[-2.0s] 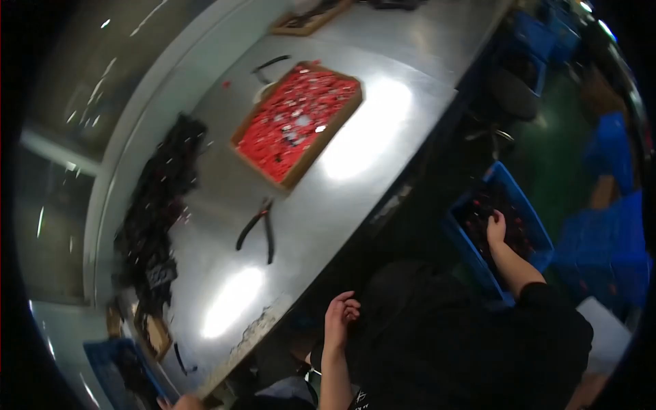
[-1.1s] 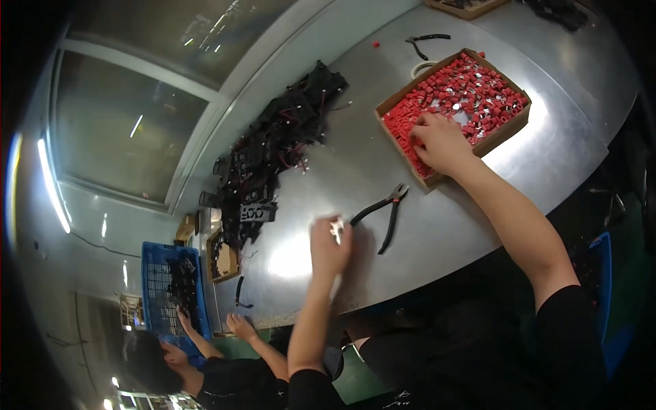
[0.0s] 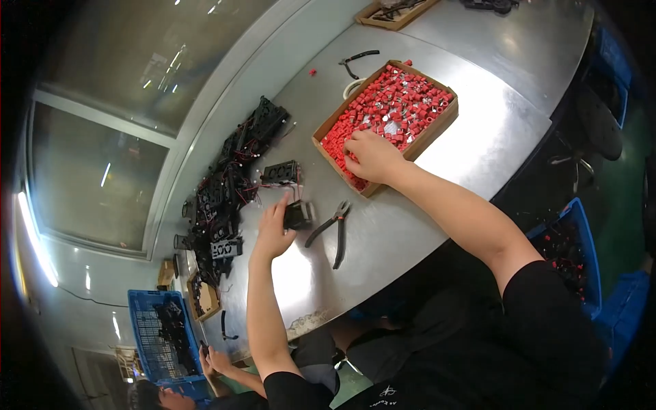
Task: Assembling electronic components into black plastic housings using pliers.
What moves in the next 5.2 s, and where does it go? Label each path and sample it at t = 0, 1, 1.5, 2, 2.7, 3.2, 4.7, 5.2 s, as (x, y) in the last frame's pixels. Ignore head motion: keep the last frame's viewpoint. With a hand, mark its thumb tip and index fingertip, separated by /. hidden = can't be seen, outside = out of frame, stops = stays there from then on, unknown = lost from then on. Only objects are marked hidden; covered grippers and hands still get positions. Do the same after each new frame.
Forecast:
black plastic fan housing with red wires: (297, 214) (280, 226) (296, 232) (304, 237) (299, 246) (295, 243) (305, 284) (316, 276)
small red component: hidden (395, 110) (302, 208) (306, 209) (308, 223) (304, 241) hidden hidden
left hand: (291, 228)/(291, 195) (262, 218)/(264, 209) (275, 219)/(283, 202) (290, 227)/(297, 208) (299, 235)/(297, 221) (306, 244)/(298, 240) (261, 287)/(254, 278) (330, 282)/(301, 259)
right hand: (347, 159)/(352, 153) (388, 113)/(395, 109) (306, 213)/(298, 203) (315, 215)/(305, 206) (313, 229)/(305, 220) (314, 244)/(302, 234) (331, 283)/(315, 256) (334, 276)/(312, 253)

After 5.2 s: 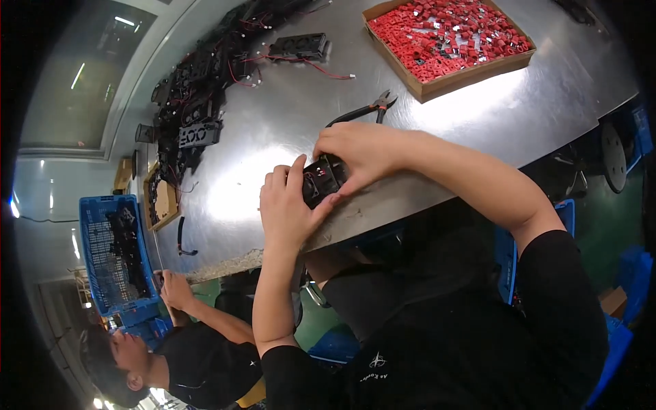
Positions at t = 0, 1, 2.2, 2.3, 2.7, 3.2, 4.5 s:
black plastic fan housing with red wires: (318, 182) (343, 161) (349, 144) (350, 146) (348, 148) (346, 147) (366, 126)
small red component: hidden (357, 150) (358, 133) (360, 134) (360, 136) (353, 135) hidden
left hand: (335, 194)/(301, 156) (366, 181)/(343, 125) (371, 158)/(343, 134) (372, 159)/(342, 136) (371, 162)/(341, 134) (366, 161)/(333, 137) (404, 137)/(374, 108)
right hand: (342, 186)/(318, 151) (339, 103)/(345, 117) (421, 53)/(424, 48) (422, 52)/(424, 48) (382, 104)/(380, 98) (381, 121)/(377, 112) (401, 105)/(394, 101)

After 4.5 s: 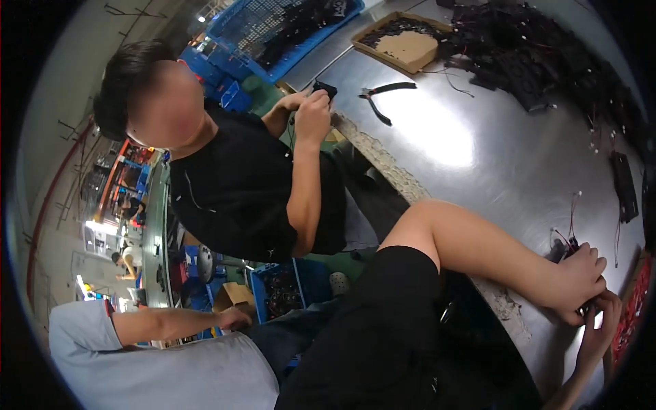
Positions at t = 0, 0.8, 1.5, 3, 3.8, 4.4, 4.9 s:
black-handled cutting pliers: hidden hidden hidden (583, 320) (569, 326) (571, 331) (556, 330)
black plastic fan housing with red wires: (576, 277) (579, 275) (586, 288) (586, 247) stops
left hand: (572, 318)/(590, 281) (571, 318)/(591, 278) (575, 325)/(594, 288) (588, 273)/(594, 234) stops
right hand: (596, 309)/(599, 303) (595, 308)/(596, 300) (593, 321)/(598, 303) (571, 340)/(603, 298) (555, 343)/(576, 337) (569, 358)/(576, 347) (539, 350)/(569, 299)

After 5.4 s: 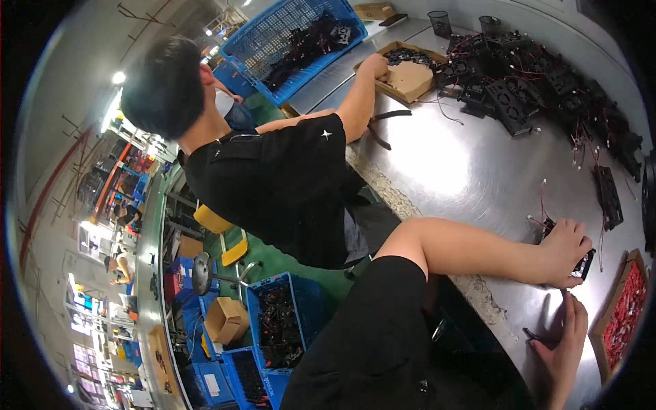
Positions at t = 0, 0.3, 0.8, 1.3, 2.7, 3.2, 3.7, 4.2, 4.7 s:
black-handled cutting pliers: (543, 336) (570, 346) (617, 322) (599, 309) (594, 303) (608, 316) (611, 317) (608, 311) (601, 324)
black plastic fan housing with red wires: (570, 254) (567, 255) (560, 290) (555, 306) (554, 307) (557, 308) (552, 312) (550, 313) (557, 306)
small red component: hidden hidden (571, 292) (565, 308) hidden (564, 317) (557, 323) (556, 324) (569, 311)
left hand: (574, 282)/(579, 244) (571, 282)/(577, 250) (554, 313)/(566, 279) (544, 324)/(565, 291) (546, 326)/(563, 291) (547, 325)/(564, 284) (538, 328)/(565, 292) (536, 328)/(565, 295) (547, 330)/(563, 289)
right hand: (536, 349)/(573, 297) (564, 361)/(590, 305) unknown

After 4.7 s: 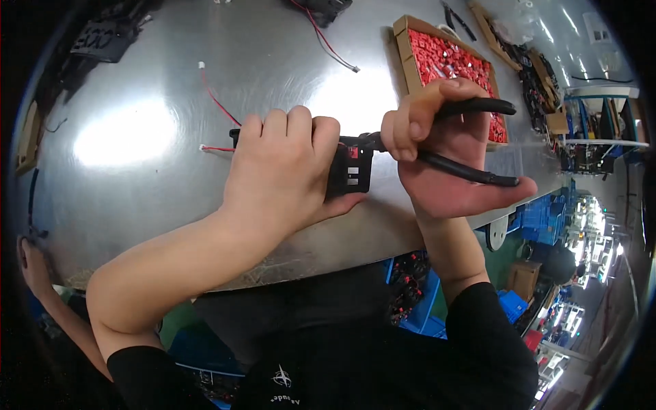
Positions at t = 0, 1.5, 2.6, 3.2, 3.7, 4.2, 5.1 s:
black-handled cutting pliers: (439, 152) (438, 158) (416, 106) (377, 77) (410, 77) (422, 135) (406, 202)
black plastic fan housing with red wires: (328, 164) (327, 158) (316, 148) (287, 139) (264, 116) (344, 164) (361, 162)
small red component: (354, 153) (349, 144) (339, 138) hidden hidden (335, 163) (350, 174)
left hand: (347, 194)/(316, 142) (343, 183)/(310, 139) (330, 177)/(300, 129) (257, 190)/(322, 151) (260, 142)/(233, 103) (356, 179)/(350, 130) (357, 183)/(338, 145)
right hand: (550, 203)/(453, 73) (538, 230)/(461, 112) (507, 121)/(387, 58) (436, 62)/(377, 29) (475, 69)/(417, 22) (493, 110)/(403, 83) (520, 286)/(405, 154)

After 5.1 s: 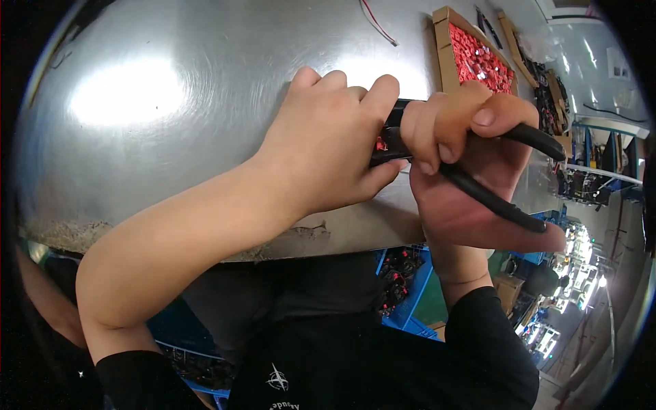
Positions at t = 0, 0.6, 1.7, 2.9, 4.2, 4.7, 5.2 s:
black-handled cutting pliers: (472, 169) (466, 166) (456, 140) (498, 92) (466, 146) (508, 218) (427, 304)
black plastic fan housing with red wires: (395, 133) (398, 128) (395, 126) (414, 149) (389, 124) (415, 182) (413, 301)
small red component: (381, 145) (386, 140) (380, 134) hidden (378, 132) (371, 173) (424, 285)
left hand: (385, 156)/(374, 110) (391, 150)/(375, 105) (385, 151)/(352, 107) (389, 157)/(368, 108) (388, 149)/(364, 98) (357, 188)/(366, 127) (422, 297)/(422, 247)
right hand: (569, 273)/(481, 115) (562, 275)/(477, 112) (588, 197)/(485, 70) (577, 79)/(471, 147) (555, 225)/(461, 101) (446, 249)/(497, 187) (407, 328)/(433, 277)

